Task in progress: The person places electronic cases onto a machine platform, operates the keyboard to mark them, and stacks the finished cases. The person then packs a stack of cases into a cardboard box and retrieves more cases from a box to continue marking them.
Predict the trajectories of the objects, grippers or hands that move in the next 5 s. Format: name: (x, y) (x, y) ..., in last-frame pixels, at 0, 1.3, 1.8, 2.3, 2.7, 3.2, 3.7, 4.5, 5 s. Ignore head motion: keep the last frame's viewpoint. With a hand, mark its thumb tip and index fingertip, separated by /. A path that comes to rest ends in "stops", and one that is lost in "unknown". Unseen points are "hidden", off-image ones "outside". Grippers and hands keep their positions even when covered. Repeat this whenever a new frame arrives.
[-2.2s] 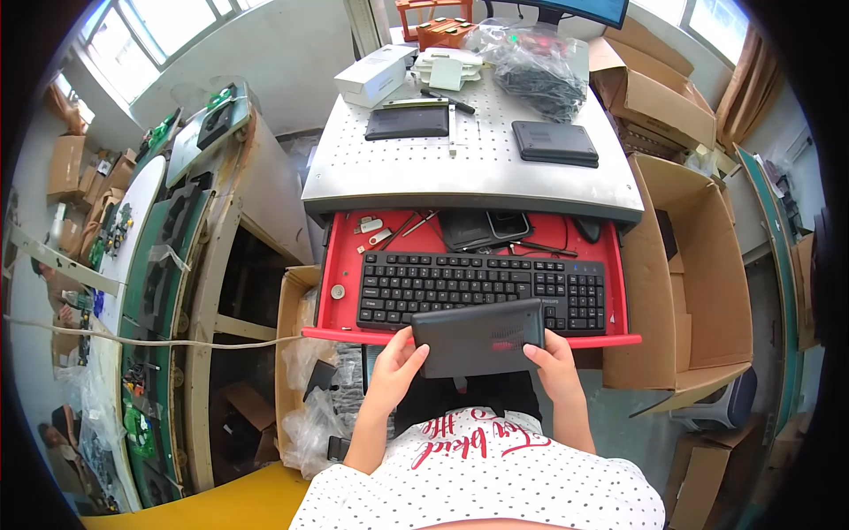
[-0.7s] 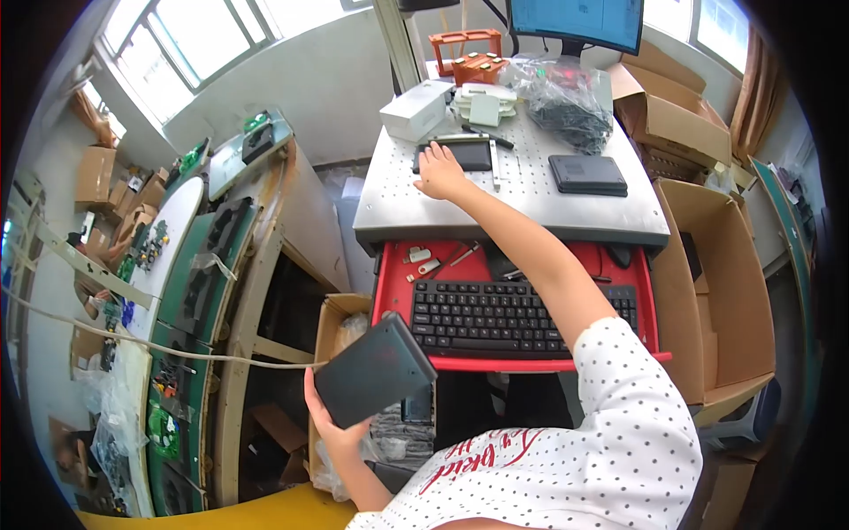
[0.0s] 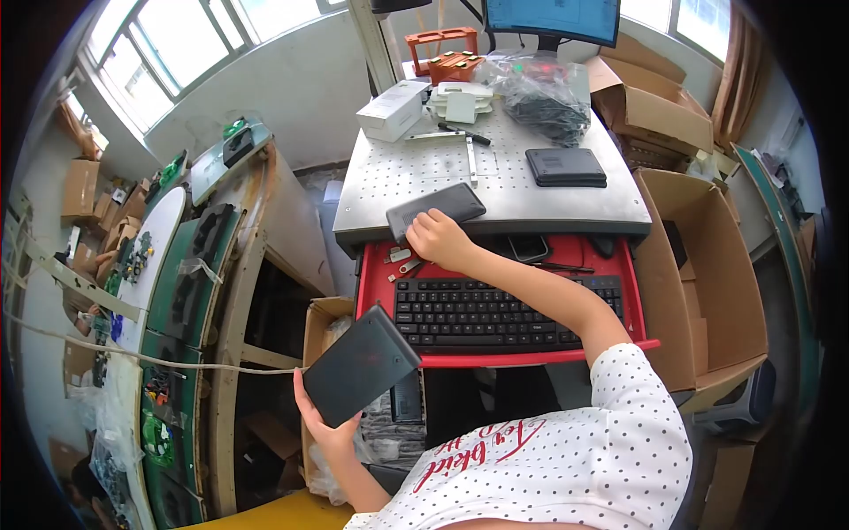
black plastic electronic case: (359, 367) (419, 165) (394, 165) (404, 186) (421, 188) (427, 158) stops
black plastic electronic case: (435, 211) (569, 159) stops
left hand: (362, 407)/(298, 369) (413, 177)/(385, 140) (397, 163)/(365, 153) (465, 184)/(411, 190) (429, 178)/(436, 163) (440, 170)/(441, 151) (435, 154)/(433, 144) (422, 170)/(428, 161) (428, 297)/(431, 280)
right hand: (422, 241)/(425, 240) (572, 356)/(571, 349) (580, 337)/(579, 331) (574, 342)/(572, 336) (588, 339)/(586, 333) (583, 335)/(582, 330) (577, 332)/(576, 325) (573, 334)/(571, 330) (554, 348)/(553, 344)

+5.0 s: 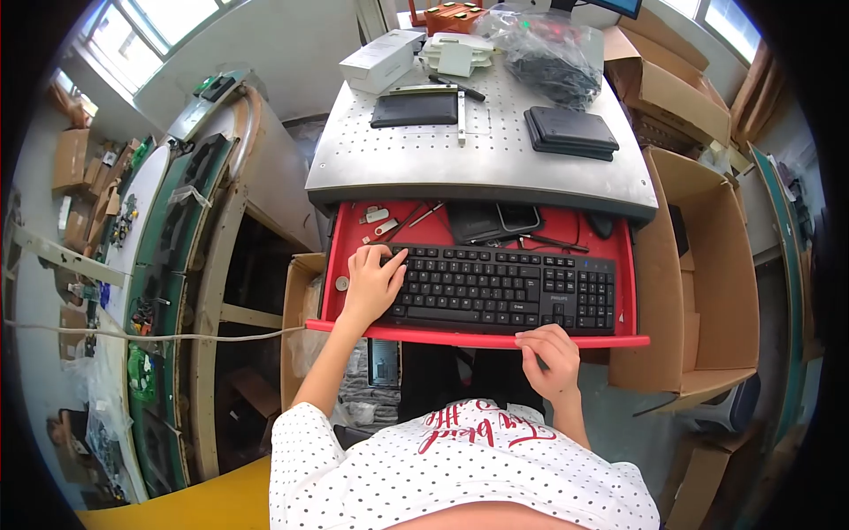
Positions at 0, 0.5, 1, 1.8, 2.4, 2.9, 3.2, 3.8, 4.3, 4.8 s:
black plastic electronic case: (383, 362) (383, 362) (383, 362) (383, 362) (381, 353) (363, 367) (274, 373) (477, 341) (488, 330) (474, 331)
left hand: (400, 269)/(404, 251) (409, 266)/(407, 253) (384, 311)/(393, 308) (377, 383)/(378, 382) (379, 376)/(368, 372) (355, 379)/(350, 375) (282, 399)/(274, 392) (411, 391)/(419, 350) (432, 356)/(417, 317) (433, 349)/(422, 317)
right hand: (526, 345)/(525, 343) (515, 355)/(514, 351) (503, 357)/(502, 355) (471, 396)/(467, 378) (489, 388)/(488, 370) (480, 388)/(477, 369) (439, 397)/(432, 385) (533, 345)/(513, 332) (525, 354)/(514, 344) (512, 347)/(507, 344)

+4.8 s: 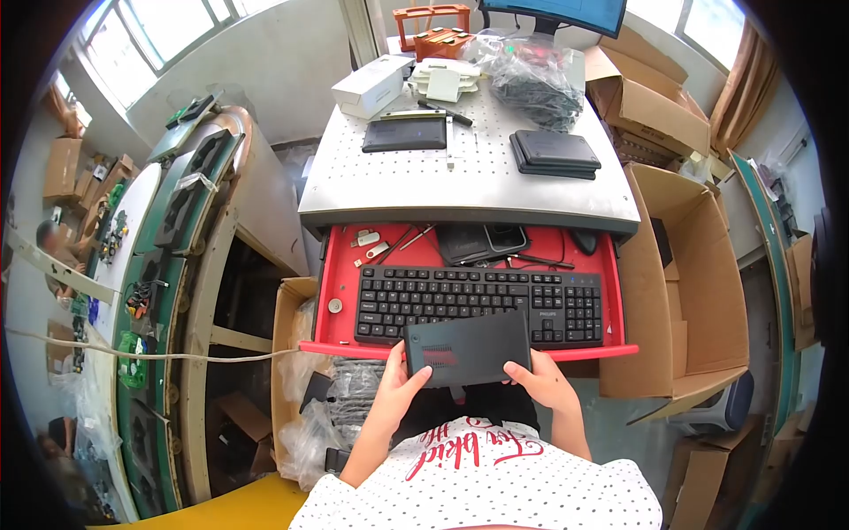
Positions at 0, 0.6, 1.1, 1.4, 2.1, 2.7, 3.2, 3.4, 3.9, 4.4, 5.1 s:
black plastic electronic case: (405, 134) (405, 134) (406, 128) (398, 159) (517, 132) (557, 150) stops
black plastic electronic case: (468, 348) (351, 276) (258, 327) (241, 366) (289, 352) (302, 351) (323, 210) (371, 148) (406, 132) stops
left hand: (428, 368)/(415, 338) (320, 326)/(306, 303) (241, 396)/(224, 378) (235, 414)/(221, 400) (271, 398)/(255, 378) (283, 394)/(268, 374) (289, 239)/(268, 216) (344, 153)/(338, 141) (386, 146)/(371, 124) (385, 154)/(375, 134) (420, 145)/(410, 133)
right hand: (505, 363)/(501, 361) (492, 359)/(484, 348) (365, 157)/(376, 138) (357, 196)/(369, 172) (520, 158)/(523, 155) (539, 175)/(547, 160) (524, 253)/(523, 241) (509, 347)/(506, 338) (559, 372)/(556, 366) (546, 364)/(544, 359) (535, 362)/(532, 357)

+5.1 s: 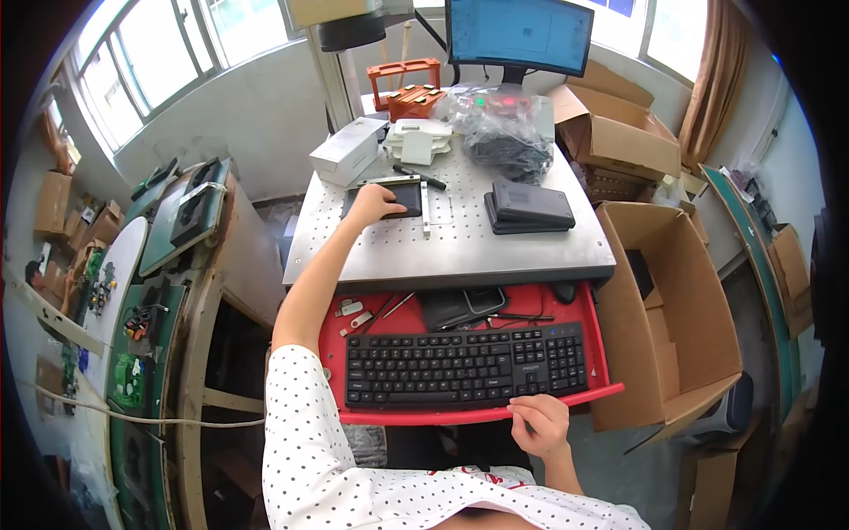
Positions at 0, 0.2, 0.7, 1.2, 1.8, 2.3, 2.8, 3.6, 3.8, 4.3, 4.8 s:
left hand: (397, 210)/(387, 198) (402, 192)/(393, 190) (365, 366)/(368, 352) (386, 365)/(383, 345) (380, 361)/(381, 345) (403, 451)/(415, 458) (435, 451)/(411, 417) stops
right hand: (519, 412)/(516, 408) (535, 416)/(533, 412) (524, 420)/(520, 416) (510, 435)/(506, 432) (503, 439)/(499, 437) (470, 459)/(470, 450) (469, 427)/(480, 404) stops

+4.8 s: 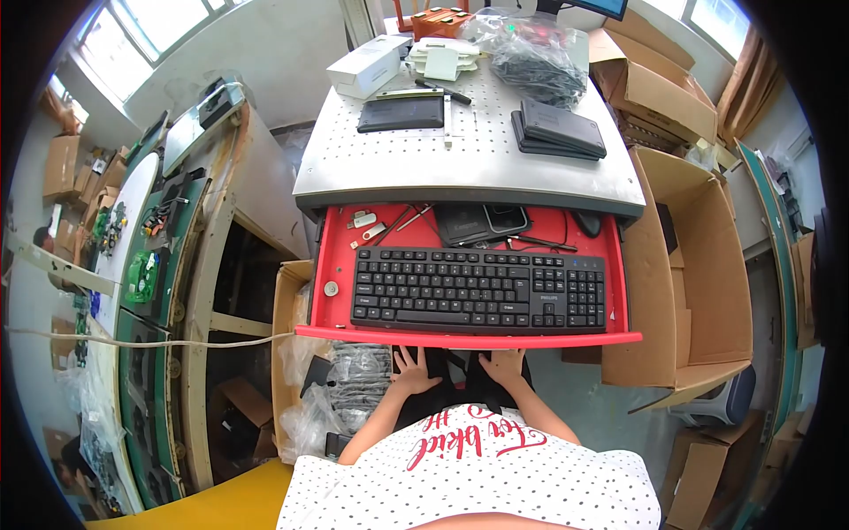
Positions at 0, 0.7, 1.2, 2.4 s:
left hand: (442, 381)/(418, 343) (441, 383)/(417, 343) (439, 382)/(415, 342) (295, 376)/(300, 382)
right hand: (481, 357)/(492, 337) (479, 357)/(490, 339) (478, 358)/(490, 334) (482, 405)/(480, 395)

